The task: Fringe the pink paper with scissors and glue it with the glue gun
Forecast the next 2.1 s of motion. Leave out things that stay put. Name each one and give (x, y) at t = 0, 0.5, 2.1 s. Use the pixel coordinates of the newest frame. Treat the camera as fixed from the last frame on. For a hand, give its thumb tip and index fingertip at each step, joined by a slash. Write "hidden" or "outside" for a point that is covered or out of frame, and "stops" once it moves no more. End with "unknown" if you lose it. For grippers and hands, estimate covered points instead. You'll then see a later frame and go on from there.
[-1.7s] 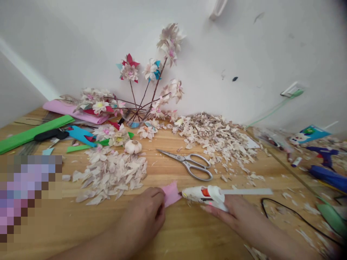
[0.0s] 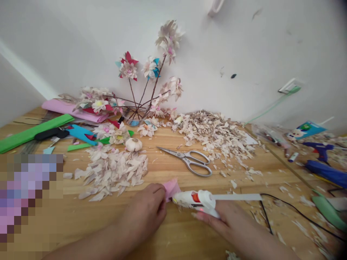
small pink paper piece: (171, 188) (172, 189) (154, 169)
white hot glue gun: (197, 200) (213, 192) (246, 201)
left hand: (161, 201)/(166, 205) (161, 200)/(167, 205) (146, 178)/(140, 181)
right hand: (195, 209)/(203, 220) (209, 202)/(215, 209) (243, 216)/(250, 177)

